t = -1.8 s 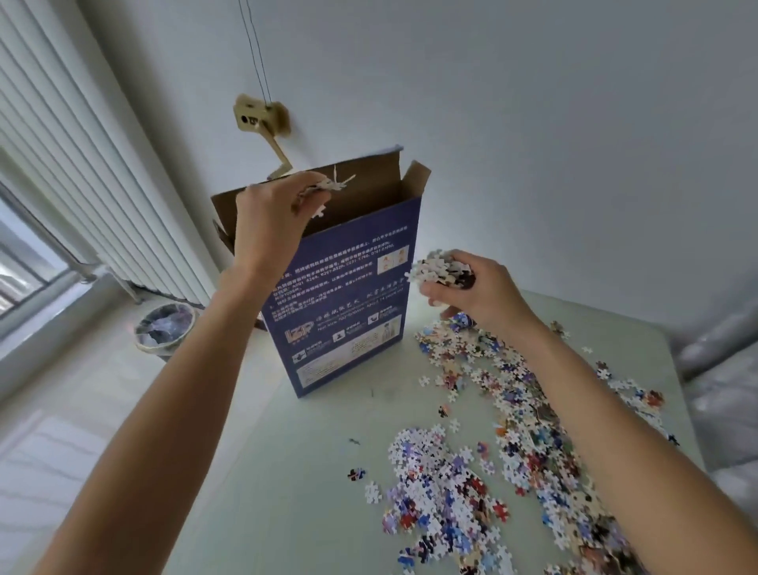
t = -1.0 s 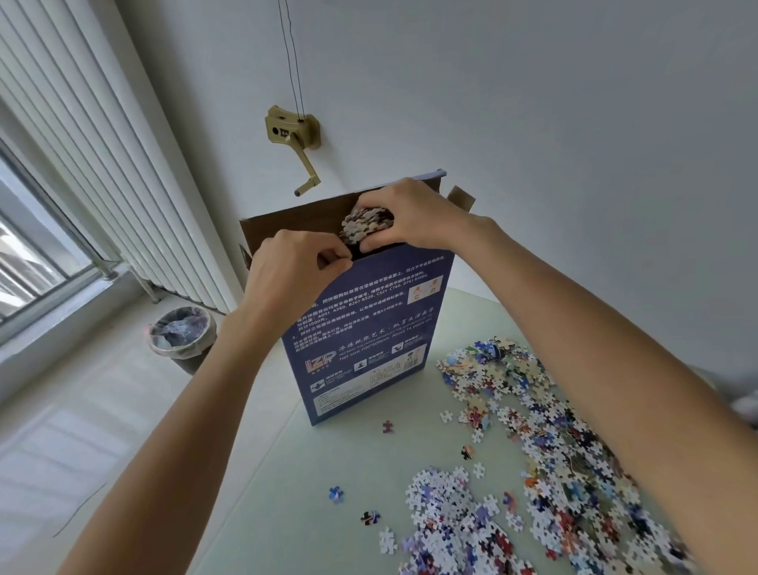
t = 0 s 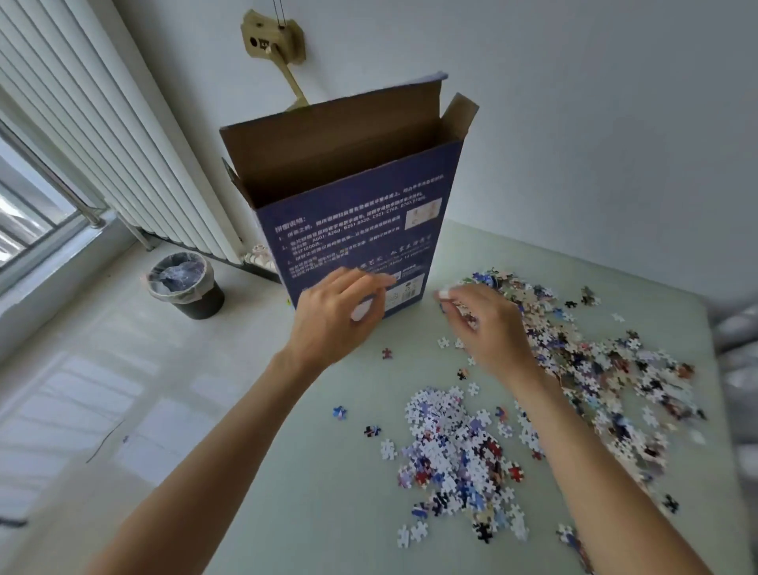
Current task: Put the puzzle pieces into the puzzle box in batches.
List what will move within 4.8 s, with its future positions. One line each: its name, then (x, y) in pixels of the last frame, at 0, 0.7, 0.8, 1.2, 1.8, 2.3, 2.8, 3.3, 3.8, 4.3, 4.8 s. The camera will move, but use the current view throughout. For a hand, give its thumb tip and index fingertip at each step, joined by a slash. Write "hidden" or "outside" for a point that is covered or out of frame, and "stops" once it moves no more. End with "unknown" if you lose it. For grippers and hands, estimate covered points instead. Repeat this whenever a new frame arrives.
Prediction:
handful of puzzle pieces: (450, 451) (433, 443) (443, 449) (439, 450) (439, 446) (459, 444) (489, 356) (405, 100) (367, 139) hidden hidden
handful of puzzle pieces: hidden hidden hidden hidden hidden (412, 432) (397, 302) (336, 150) hidden hidden hidden
left hand: (381, 287)/(388, 278) (431, 470)/(406, 401) (436, 477)/(416, 398) (433, 484)/(435, 426) (432, 448)/(432, 430) (424, 431)/(417, 418) (407, 305)/(399, 291) (341, 145)/(325, 129) (319, 153)/(328, 150) (338, 170)/(347, 163) (343, 180)/(341, 164)
right hand: (444, 306)/(440, 292) (442, 479)/(448, 434) (457, 487)/(479, 435) (431, 480)/(458, 428) (445, 454)/(448, 436) (457, 449)/(467, 430) (473, 364)/(478, 340) (393, 110)/(400, 92) (355, 150)/(349, 134) (342, 145)/(359, 152) (388, 166)/(390, 158)

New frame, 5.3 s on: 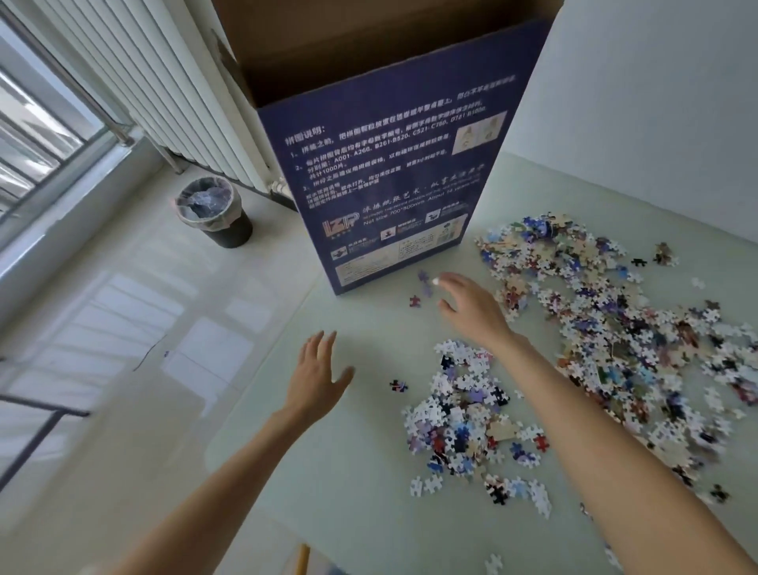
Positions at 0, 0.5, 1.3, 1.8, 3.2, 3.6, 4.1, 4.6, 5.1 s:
handful of puzzle pieces: (459, 421) (468, 432) (500, 471) (499, 447) (616, 411) outside outside hidden hidden
handful of puzzle pieces: hidden hidden hidden hidden (449, 332) outside (361, 18) hidden hidden
left hand: (352, 363)/(331, 327) (439, 415)/(419, 361) (460, 481)/(449, 384) (467, 470)/(453, 389) (462, 343)/(467, 318) outside (390, 16)/outside (355, 13)/outside (384, 50)/(389, 38)
right hand: (439, 295)/(435, 273) (438, 381)/(438, 341) (475, 456)/(489, 415) (481, 451)/(474, 381) (526, 372)/(530, 354) (567, 158)/(565, 128) outside (414, 17)/(414, 19) (414, 5)/(413, 1)

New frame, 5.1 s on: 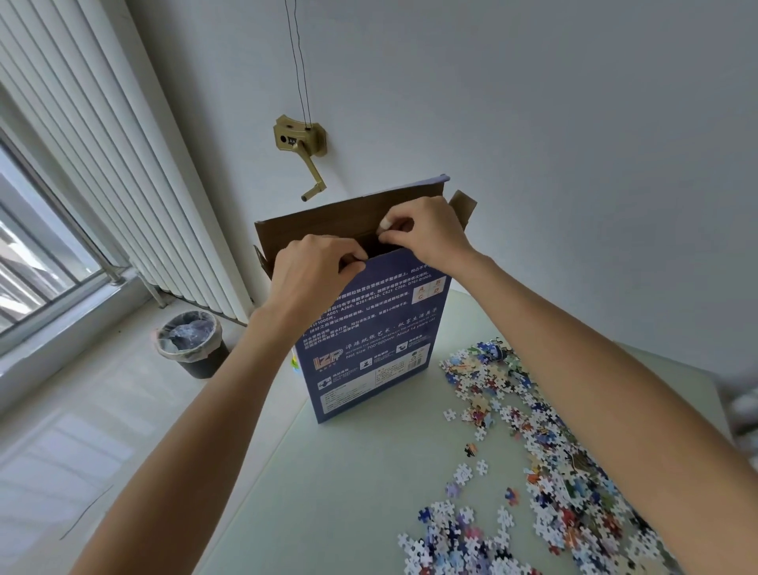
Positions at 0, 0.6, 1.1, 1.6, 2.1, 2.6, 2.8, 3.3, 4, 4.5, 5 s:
handful of puzzle pieces: hidden hidden hidden (481, 535) (457, 522) (453, 519) (456, 516) (489, 509) (493, 518) (502, 425) (413, 204)
handful of puzzle pieces: hidden hidden hidden hidden hidden hidden hidden (435, 499) (427, 504) (415, 332) (350, 245)
left hand: (363, 256)/(365, 248) (436, 351)/(442, 341) (476, 447)/(469, 403) outside/(464, 491) (446, 554)/(450, 480) (442, 531)/(455, 484) (437, 523)/(452, 494) (438, 494)/(437, 488) (432, 507)/(431, 496) (418, 337)/(423, 312) (350, 247)/(350, 231)
right hand: (380, 230)/(379, 226) (482, 402)/(474, 390) (564, 512)/(580, 483) (484, 571)/(507, 507) (453, 558)/(474, 498) (446, 547)/(468, 491) (462, 537)/(469, 500) (490, 521)/(487, 497) (495, 523)/(496, 509) (494, 429)/(494, 409) (412, 199)/(412, 197)

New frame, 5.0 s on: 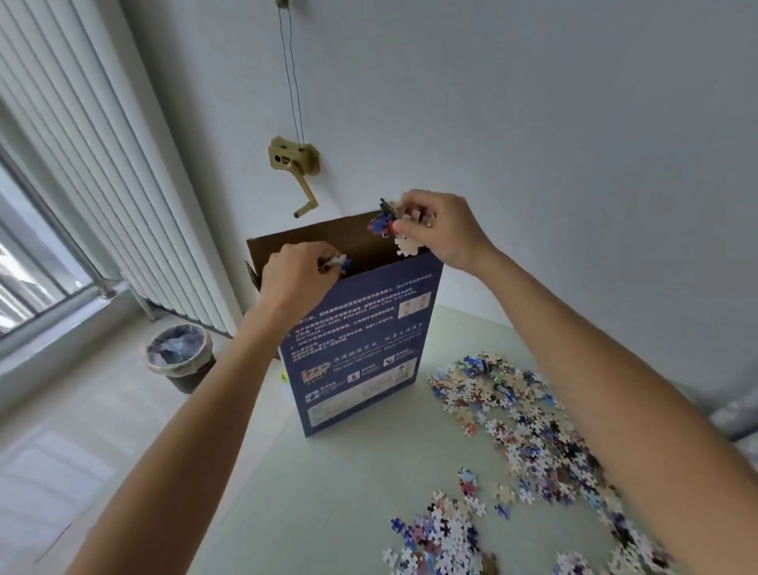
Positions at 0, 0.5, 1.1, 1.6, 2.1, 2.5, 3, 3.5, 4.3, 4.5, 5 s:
handful of puzzle pieces: hidden hidden (439, 569) (443, 561) (436, 553) (428, 570) (423, 567) (426, 573) (466, 564) (473, 556) (469, 369)
handful of puzzle pieces: hidden hidden hidden hidden hidden hidden hidden hidden (400, 545) (399, 538) (374, 284)
left hand: (337, 263)/(338, 249) (342, 273)/(342, 262) (389, 406)/(395, 392) outside/(415, 515) outside/(412, 515) outside/(416, 523) outside/(415, 533) outside/(418, 542) (412, 548)/(395, 550) (415, 545)/(407, 541) (387, 291)/(388, 271)
right hand: (395, 220)/(396, 218) (360, 260)/(350, 250) (450, 452)/(444, 433) outside/(477, 552) (460, 520)/(445, 470) outside/(441, 527) outside/(437, 531) outside/(441, 551) (465, 572)/(469, 566) (468, 562)/(471, 550) (456, 371)/(457, 360)

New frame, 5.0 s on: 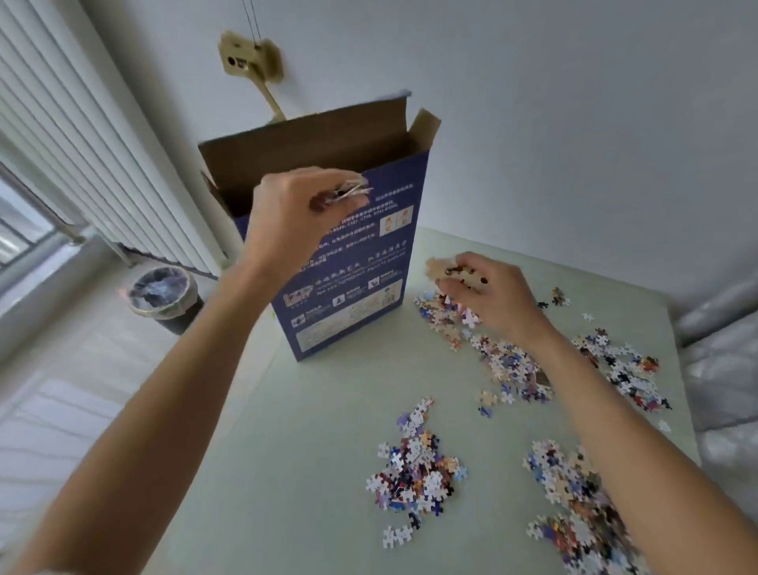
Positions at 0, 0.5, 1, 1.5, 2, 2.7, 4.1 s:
handful of puzzle pieces: (452, 274) (327, 126) hidden hidden hidden hidden hidden
handful of puzzle pieces: (347, 190) (310, 174) hidden hidden hidden hidden hidden
handful of puzzle pieces: hidden hidden hidden (405, 462) (421, 476) (401, 480) (405, 472)
left hand: (362, 196)/(362, 175) (324, 169)/(305, 176) (301, 187)/(306, 178) (356, 293)/(363, 285) (428, 434)/(440, 399) (381, 522)/(401, 436) (395, 468)/(394, 456)
right hand: (440, 281)/(441, 271) (342, 137)/(335, 130) (314, 172)/(304, 160) (405, 312)/(399, 302) (428, 502)/(457, 454) (395, 520)/(433, 445) (405, 484)/(406, 453)

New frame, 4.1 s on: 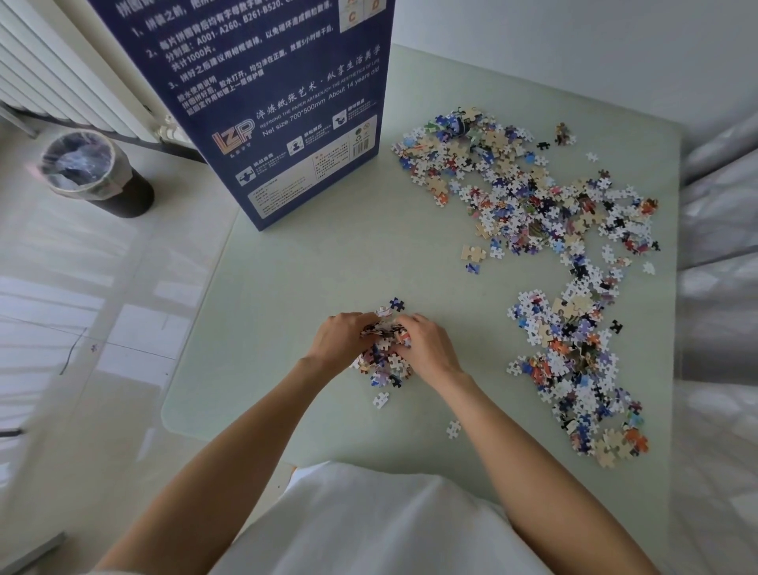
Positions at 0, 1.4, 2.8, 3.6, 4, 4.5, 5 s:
handful of puzzle pieces: (391, 333) outside outside hidden hidden hidden hidden
handful of puzzle pieces: (372, 328) outside hidden hidden hidden hidden hidden
small pile of puzzle pieces: hidden (368, 338) (368, 338) (368, 338) (368, 338) (405, 352) (472, 341)
pile of puzzle pieces: (578, 368) (578, 368) (578, 368) (578, 368) (578, 368) (578, 368) (592, 380)
left hand: (380, 330)/(378, 320) outside outside outside (326, 14)/(333, 2) (391, 351)/(370, 309) (467, 343)/(461, 303)
right hand: (391, 344)/(391, 315) outside outside outside (423, 147)/(417, 136) (502, 385)/(511, 364) (605, 406)/(623, 414)

